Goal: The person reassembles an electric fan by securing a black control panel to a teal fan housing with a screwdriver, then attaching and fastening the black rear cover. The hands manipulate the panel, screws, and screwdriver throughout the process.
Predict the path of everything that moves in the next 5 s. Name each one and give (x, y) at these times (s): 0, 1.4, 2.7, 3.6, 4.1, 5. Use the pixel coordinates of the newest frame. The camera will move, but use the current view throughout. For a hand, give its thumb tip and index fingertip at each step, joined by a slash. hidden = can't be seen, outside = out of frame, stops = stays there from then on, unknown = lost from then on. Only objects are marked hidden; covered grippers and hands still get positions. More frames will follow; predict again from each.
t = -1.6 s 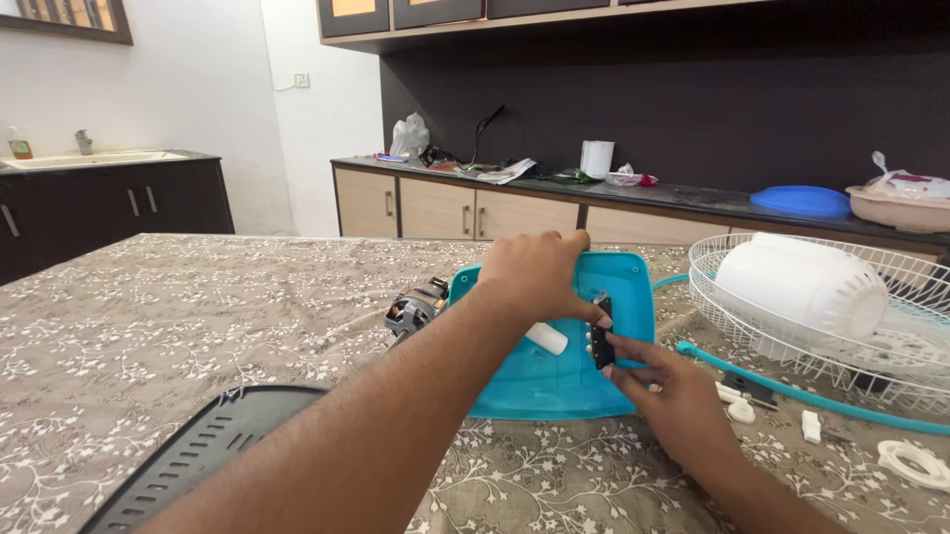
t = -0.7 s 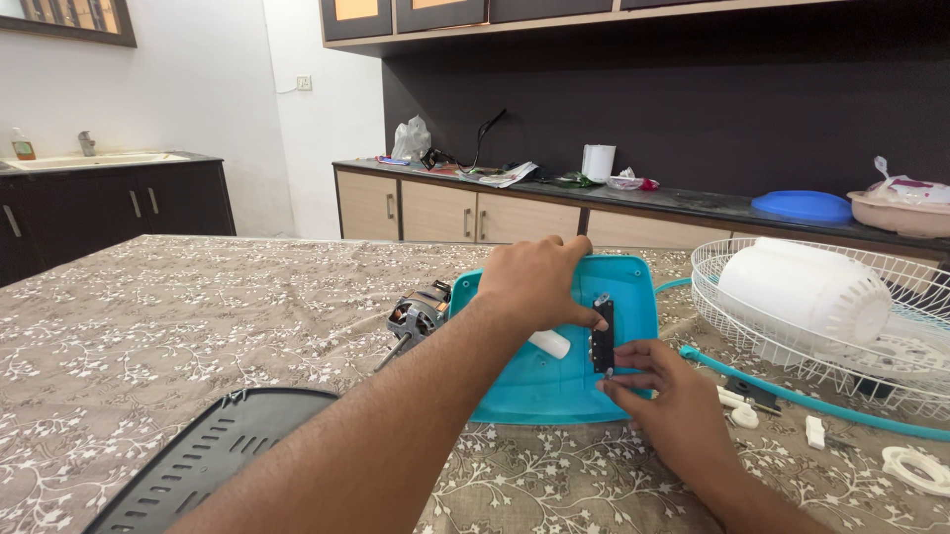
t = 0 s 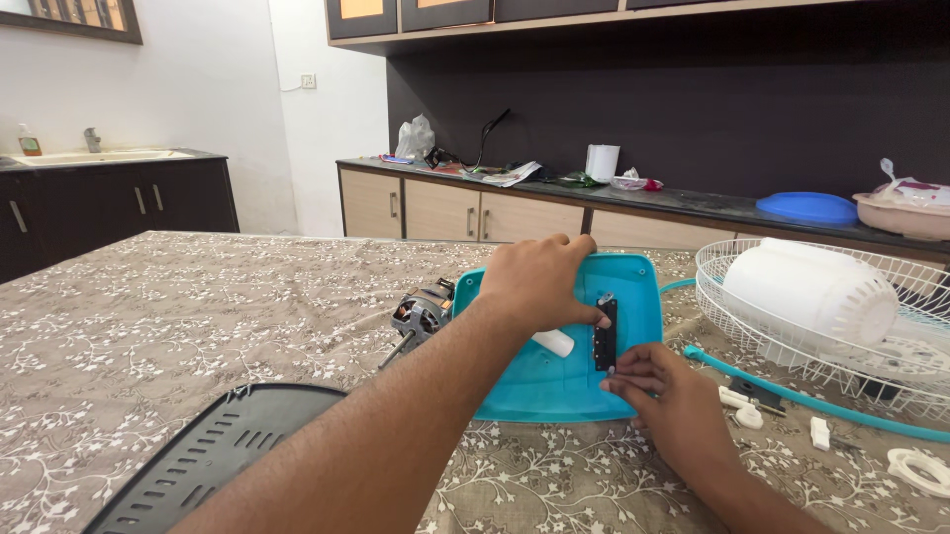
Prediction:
small metal screw: hidden hidden hidden hidden (560, 340) (633, 325)
left hand: (602, 335)/(584, 254) (606, 318)/(581, 254) (343, 447)/(342, 419) (356, 392)/(352, 393) (553, 346)/(562, 316) (591, 325)/(612, 286)
right hand: (606, 381)/(622, 367) (619, 373)/(628, 337) (515, 407)/(534, 411) (510, 414)/(525, 423) (573, 339)/(551, 354) (647, 324)/(642, 321)

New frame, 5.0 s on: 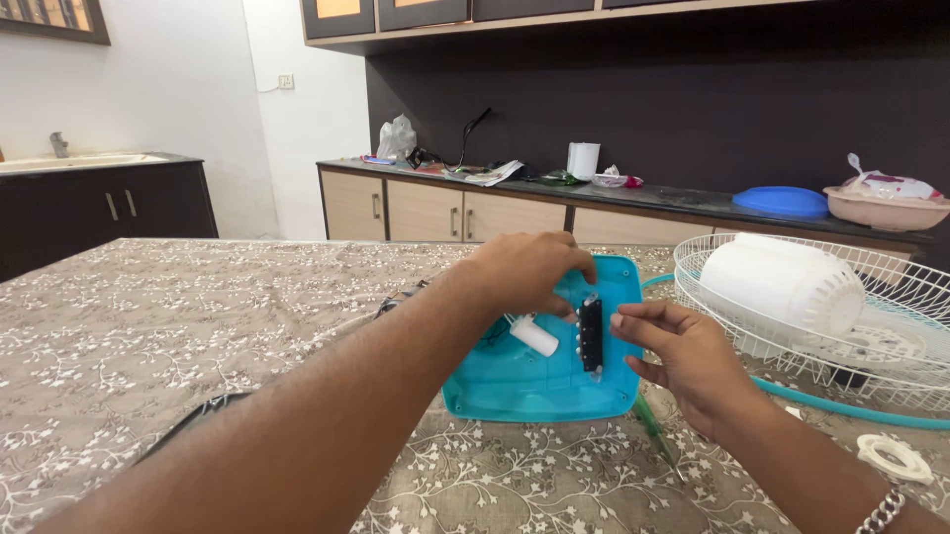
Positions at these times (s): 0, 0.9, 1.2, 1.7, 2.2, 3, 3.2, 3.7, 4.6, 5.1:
small metal screw: (610, 323) (596, 372) (600, 357) (602, 305) (593, 300) (592, 299) (592, 296) hidden hidden (591, 298)
left hand: (568, 325)/(588, 285) (588, 323)/(589, 295) (590, 322)/(587, 296) (586, 323)/(586, 300) (585, 316)/(587, 297) (587, 318)/(586, 296) (591, 315)/(589, 289) (594, 313)/(590, 288) (588, 318)/(587, 294) (588, 323)/(589, 293)
right hand: (624, 322)/(619, 319) (605, 366)/(603, 361) (610, 355)/(606, 346) (619, 303)/(605, 298) (603, 303)/(596, 302) (598, 304)/(601, 301) (596, 303)/(602, 301) (600, 311)/(599, 295) (598, 305)/(607, 298) (601, 307)/(619, 303)

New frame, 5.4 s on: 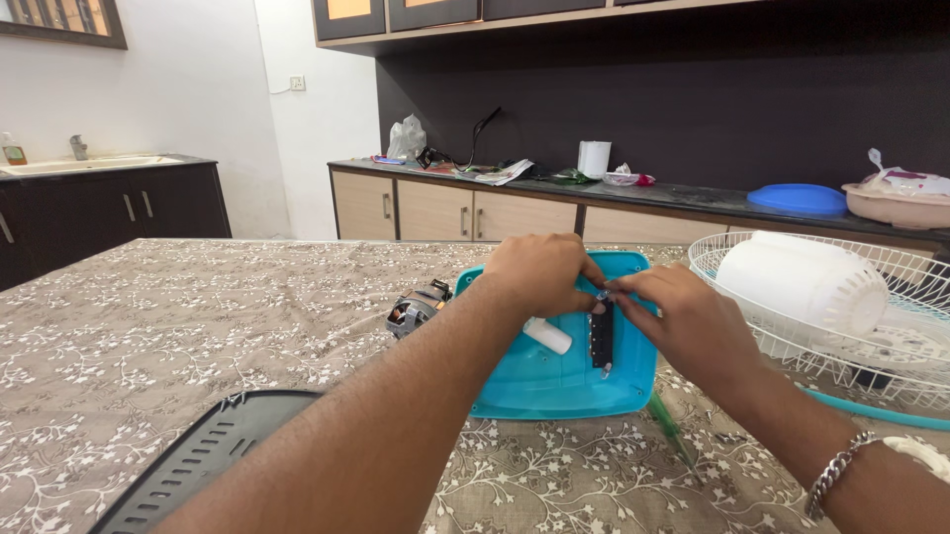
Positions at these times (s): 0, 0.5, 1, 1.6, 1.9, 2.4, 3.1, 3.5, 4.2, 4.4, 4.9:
green screwdriver: (669, 432) (669, 432) (669, 432) (669, 432) (669, 432) (669, 432) (673, 410) (718, 306) (675, 306) (670, 313) (662, 319)
right hand: (620, 304)/(622, 288) (615, 305)/(620, 293) (605, 312)/(613, 295) (607, 304)/(618, 287) (608, 299)/(626, 296) (670, 297)/(674, 306) (667, 390)/(672, 382) (719, 302)/(709, 303) (653, 309)/(663, 299) (646, 316)/(654, 306) (641, 325)/(647, 314)

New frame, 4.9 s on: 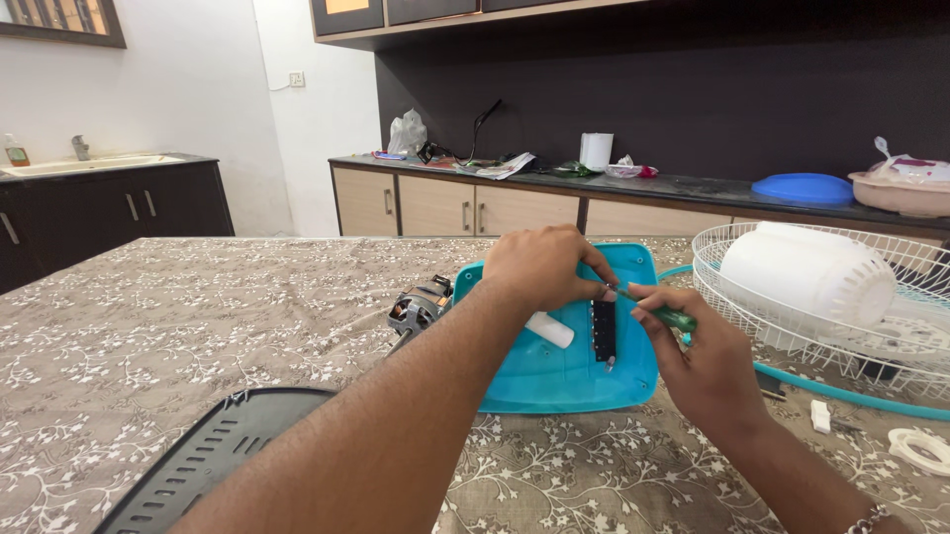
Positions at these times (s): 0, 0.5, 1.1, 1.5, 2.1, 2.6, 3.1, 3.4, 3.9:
green screwdriver: (659, 310) (646, 300) (644, 300) (635, 297) stops
left hand: (611, 307)/(607, 284) (607, 298)/(609, 283) (606, 312)/(611, 284) (606, 314)/(609, 282) (590, 324)/(614, 284) stops
right hand: (640, 317)/(646, 306) (633, 316)/(640, 282) (659, 318)/(658, 267) (646, 321)/(645, 271) (646, 318)/(643, 286) (649, 322)/(647, 278) (653, 318)/(648, 282) (661, 313)/(660, 272) (654, 321)/(650, 274)

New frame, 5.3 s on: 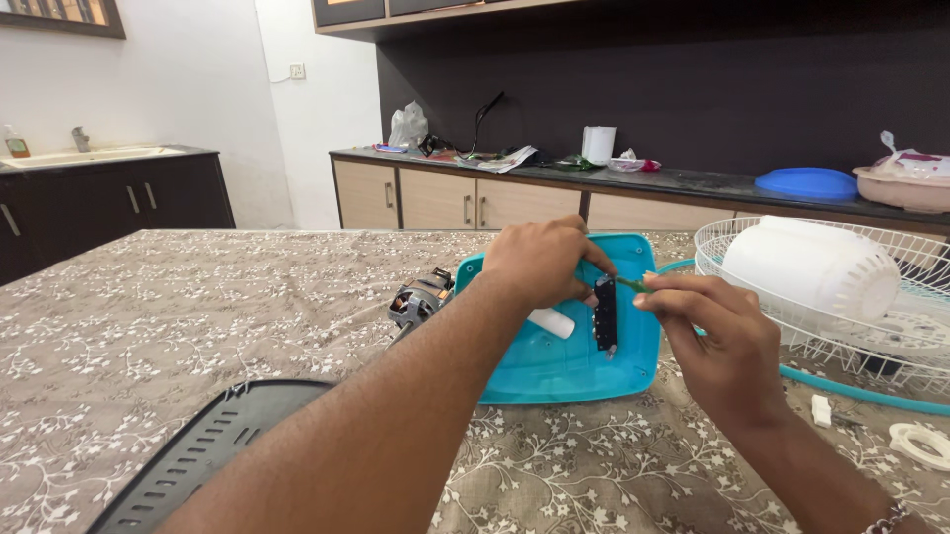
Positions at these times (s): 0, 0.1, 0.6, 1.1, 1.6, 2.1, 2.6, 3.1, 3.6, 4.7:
green screwdriver: (634, 285) (629, 284) (623, 283) (640, 295) (656, 288) (632, 316) (604, 360) (591, 374) (601, 381) (651, 364)
left hand: (591, 311)/(612, 275) (591, 311)/(613, 274) (591, 312)/(611, 276) (589, 311)/(611, 277) (591, 314)/(612, 279) (613, 280)/(630, 240) (385, 341)/(379, 342) (351, 436)/(351, 422) (371, 413)/(367, 410) (598, 347)/(607, 356)
right hand: (657, 309)/(644, 302) (650, 314)/(637, 303) (638, 313)/(631, 296) (619, 305)/(631, 285) (635, 293)/(663, 283) (619, 318)/(625, 282) (586, 363)/(573, 344) (564, 383)/(561, 360) (566, 387)/(571, 379) (615, 369)/(613, 348)

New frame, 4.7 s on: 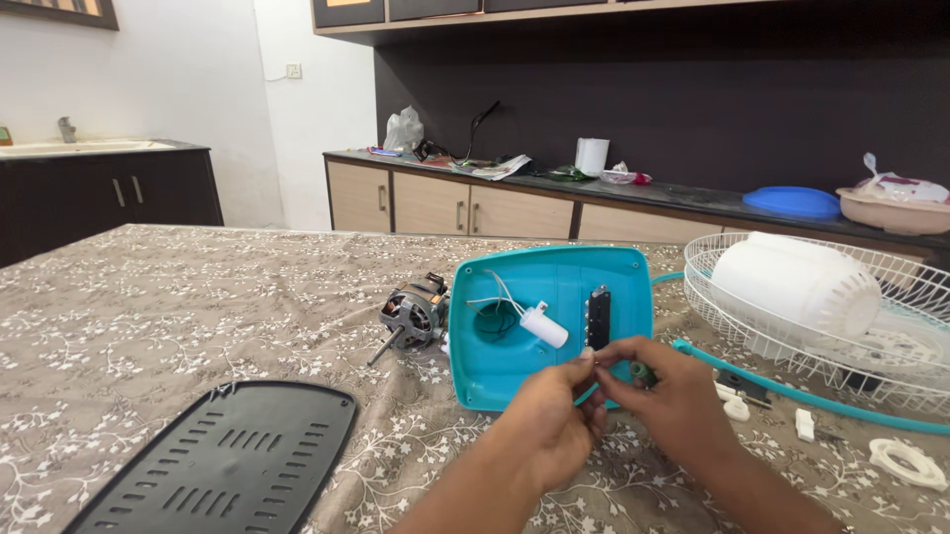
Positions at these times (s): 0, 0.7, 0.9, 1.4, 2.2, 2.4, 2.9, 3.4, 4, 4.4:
green screwdriver: (638, 372) (646, 355) (651, 353) (646, 352) (629, 365) (626, 364) (639, 359) (632, 366) stops
right hand: (603, 377)/(601, 356) (611, 363)/(609, 353) (619, 355)/(610, 347) (622, 363)/(613, 357) (612, 369)/(613, 358) (613, 367)/(610, 356) (611, 375)/(614, 348) (611, 371)/(616, 359) (613, 378)/(610, 355) (609, 381)/(602, 353)

